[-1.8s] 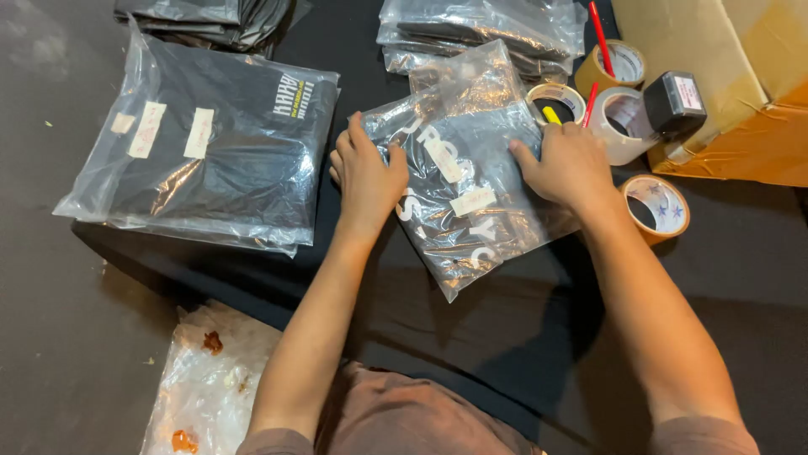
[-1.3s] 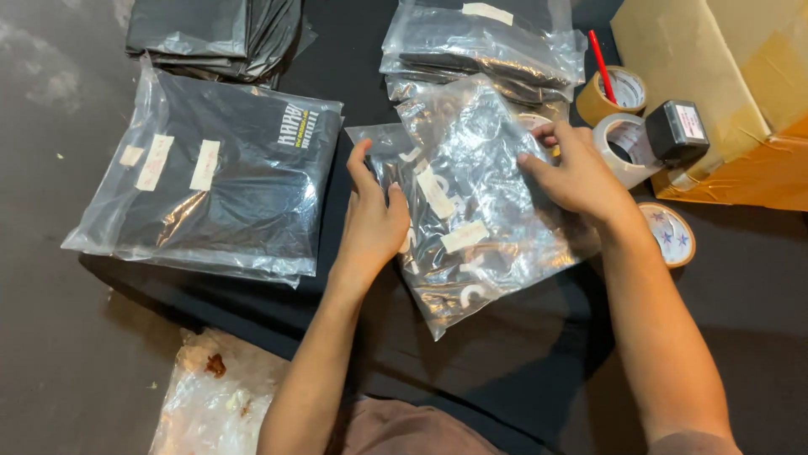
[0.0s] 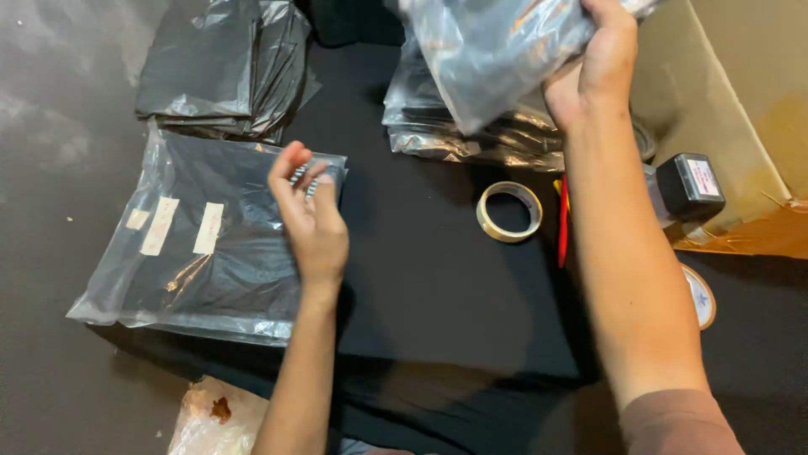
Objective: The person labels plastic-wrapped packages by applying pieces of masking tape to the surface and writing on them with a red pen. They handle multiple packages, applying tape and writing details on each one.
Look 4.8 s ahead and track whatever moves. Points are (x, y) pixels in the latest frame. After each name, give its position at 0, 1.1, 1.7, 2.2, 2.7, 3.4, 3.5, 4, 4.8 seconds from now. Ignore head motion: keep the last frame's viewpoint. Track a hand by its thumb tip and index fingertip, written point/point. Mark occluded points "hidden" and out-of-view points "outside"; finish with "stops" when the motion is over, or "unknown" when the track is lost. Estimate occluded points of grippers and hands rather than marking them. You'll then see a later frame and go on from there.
bagged black shirt with large white letters: (511, 38) (500, 73) (500, 73) (500, 73) (500, 73) (500, 73) (500, 73) (478, 85) (334, 224)
left hand: (322, 179)/(297, 149) (404, 232)/(406, 215) (413, 237)/(406, 231) (412, 239)/(405, 231) (413, 240)/(405, 231) (408, 243)/(395, 211) (410, 240)/(403, 230) (402, 207)/(388, 184) (264, 209)/(265, 163)
right hand: outside (458, 230)/(464, 197) (442, 278)/(445, 227) (446, 271)/(447, 256) (438, 250)/(431, 236) (429, 254)/(440, 249) (437, 229)/(444, 228) (465, 106)/(468, 123) (393, 188)/(392, 188)

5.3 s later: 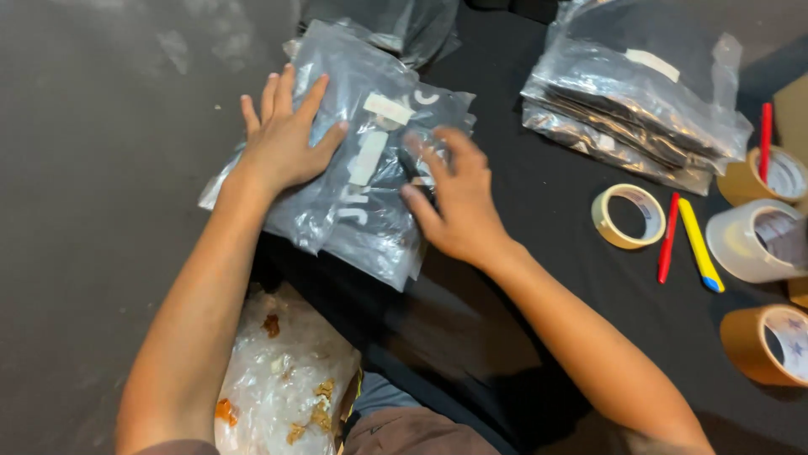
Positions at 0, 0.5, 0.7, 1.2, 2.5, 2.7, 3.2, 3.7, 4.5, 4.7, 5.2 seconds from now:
bagged plain black garment: (638, 70) (640, 64) (647, 57) (557, 178) (575, 259) stops
cream masking tape roll: (629, 216) (629, 216) (629, 216) (656, 212) (655, 229) (637, 238) (630, 235) (609, 243) (602, 226) (602, 218) (600, 257)
left hand: (342, 127)/(325, 77) (380, 114)/(377, 78) (484, 145)/(488, 124) (543, 175)/(544, 179) (546, 197)/(509, 167) (529, 189)/(507, 136) (625, 242)/(663, 215) (608, 247)/(655, 232) (641, 265)/(668, 237) (639, 262)/(659, 233) (641, 270)/(643, 267)
right hand: (407, 191)/(410, 139) (622, 119)/(653, 74) (643, 93)/(652, 87) (665, 247)/(667, 221) (662, 268)/(673, 260) (649, 278)/(655, 267) (664, 255)/(676, 232) (651, 253)/(656, 247) (650, 256)/(659, 255) (652, 257)/(662, 256) (699, 239)/(713, 215)

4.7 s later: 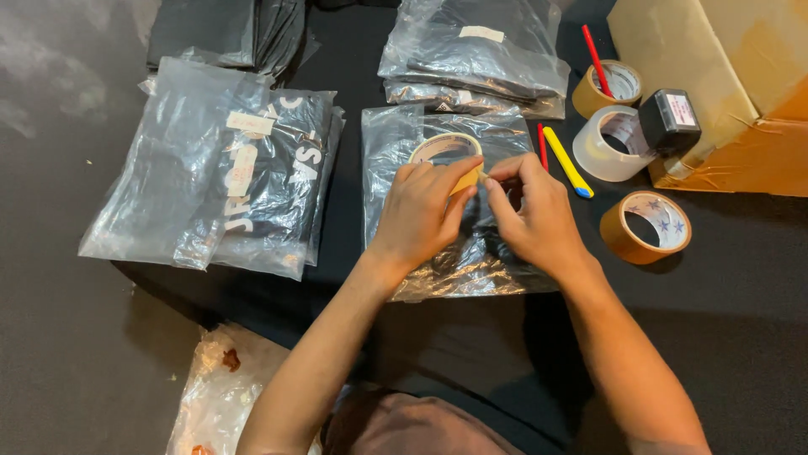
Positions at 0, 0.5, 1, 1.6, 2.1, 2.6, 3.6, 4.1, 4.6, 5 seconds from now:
cream masking tape roll: (448, 163) (456, 197) (469, 191) (476, 233) (475, 213) (460, 229) (472, 242) stops
yellow utility knife: (567, 162) (567, 162) (567, 162) (567, 162) (567, 162) (552, 137) (514, 189) (510, 196) (500, 191) (501, 187)
left hand: (476, 190)/(479, 159) (471, 195)/(477, 192) (476, 192)/(467, 219) (483, 220)/(491, 237) (485, 231)/(487, 216) (462, 249)/(466, 230) (475, 282)/(474, 264) (468, 267)/(476, 262) stops
right hand: (490, 183)/(497, 180) (517, 154)/(518, 131) (495, 129)/(511, 102) (467, 164)/(469, 141) (459, 169)/(461, 132) (553, 157)/(561, 154) (536, 208)/(536, 203) (541, 219)/(545, 210) (536, 218)/(547, 204) (533, 217)/(544, 202)

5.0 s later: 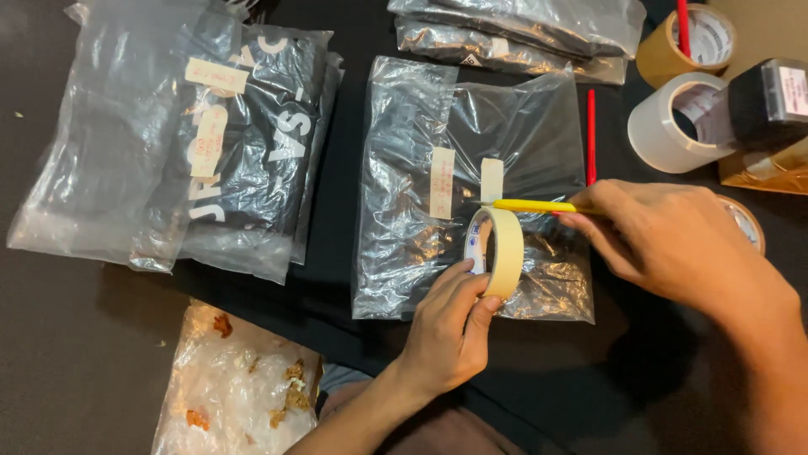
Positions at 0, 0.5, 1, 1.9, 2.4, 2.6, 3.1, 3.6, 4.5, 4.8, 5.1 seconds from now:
bagged plain black garment: (472, 193) (472, 193) (472, 193) (472, 193) (472, 193) (472, 193) (472, 193) (472, 193) (460, 193) (482, 179) (471, 178)
cream masking tape roll: (495, 253) (502, 258) (501, 258) (501, 254) (496, 260) (455, 242) (304, 52) outside (370, 33) stops
yellow utility knife: (545, 207) (559, 213) (560, 213) (571, 226) (646, 210) (634, 148) (604, 146) stops
red pen: (591, 139) (591, 139) (591, 139) (591, 139) (591, 139) (591, 139) (591, 139) (590, 125) (557, 229) (648, 194) (614, 208)
red pen cap: hidden hidden hidden hidden hidden hidden hidden hidden (561, 269) (583, 269) (537, 176)
left hand: (491, 297)/(494, 289) (499, 305)/(503, 298) (499, 304)/(505, 298) (499, 301)/(505, 298) (491, 320)/(497, 310) (456, 314)/(470, 294) (314, 120)/(327, 88) (369, 59)/(368, 30) (462, 89)/(460, 27) (559, 97)/(571, 31) (529, 180)/(564, 144)
right hand: (573, 229)/(589, 209) (588, 234)/(595, 219) (590, 239)/(606, 220) (599, 245)/(595, 225) (659, 223)/(665, 217) (649, 185)/(654, 161) (470, 253)/(468, 189) (585, 165)/(587, 139) (564, 273)/(565, 265) (609, 257)/(597, 245) (554, 198)/(566, 179)

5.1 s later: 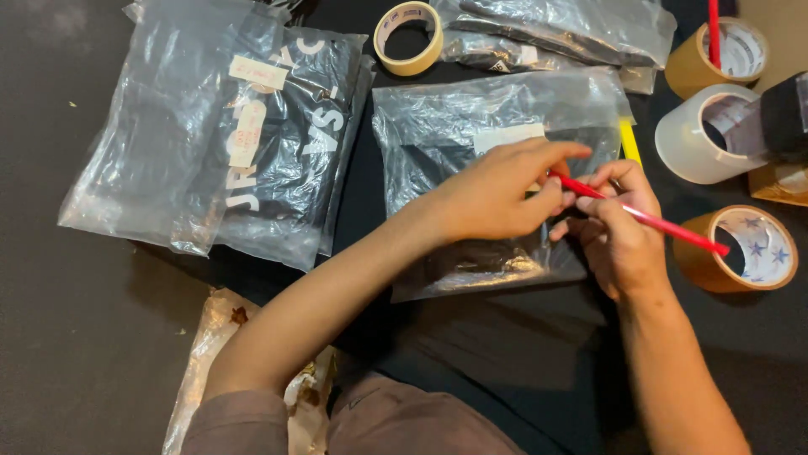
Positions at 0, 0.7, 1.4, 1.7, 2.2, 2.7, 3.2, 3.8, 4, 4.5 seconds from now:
red pen: (641, 216) (684, 201) (646, 217) (629, 214) (634, 227) (621, 226) (612, 220) (620, 218) stops
red pen cap: (564, 182) (510, 168) (515, 115) (494, 149) (482, 158) stops
left hand: (557, 185)/(592, 152) (475, 176)/(480, 188) (487, 137)/(516, 111) (502, 153)/(497, 150) (512, 169)/(503, 163) (503, 168)/(492, 168) (488, 164)/(485, 169) stops
right hand: (579, 205)/(592, 186) (645, 176)/(621, 181) (602, 188)/(598, 166) (560, 164)/(574, 190) (579, 170)/(577, 208) (557, 177)/(575, 210) (544, 174)/(565, 208) (555, 173)/(572, 207) stops

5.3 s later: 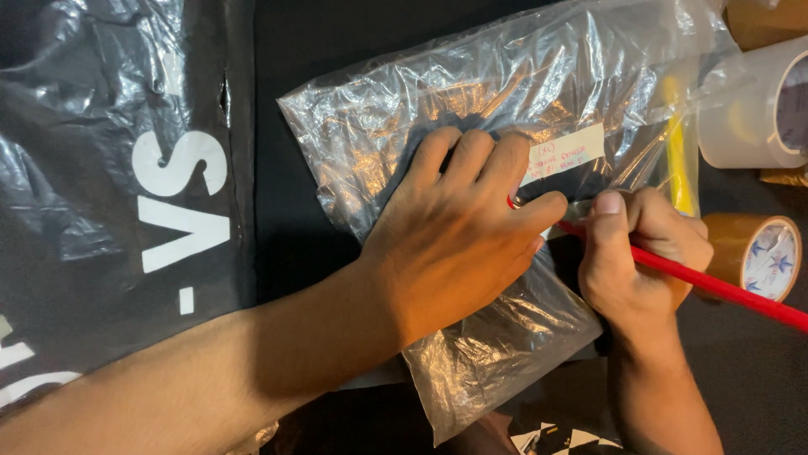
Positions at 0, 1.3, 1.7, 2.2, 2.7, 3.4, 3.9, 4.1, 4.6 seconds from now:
red pen: (687, 274) (691, 279) (689, 276) (690, 277) (687, 273) (685, 274) (688, 276) (687, 273) (734, 278)
right hand: (609, 193)/(622, 259) (630, 198)/(620, 251) (623, 195)/(629, 259) (636, 197)/(628, 251) (623, 192)/(631, 257) (618, 197)/(633, 261) (625, 198)/(630, 262) (628, 191)/(624, 251) (737, 256)/(709, 213)

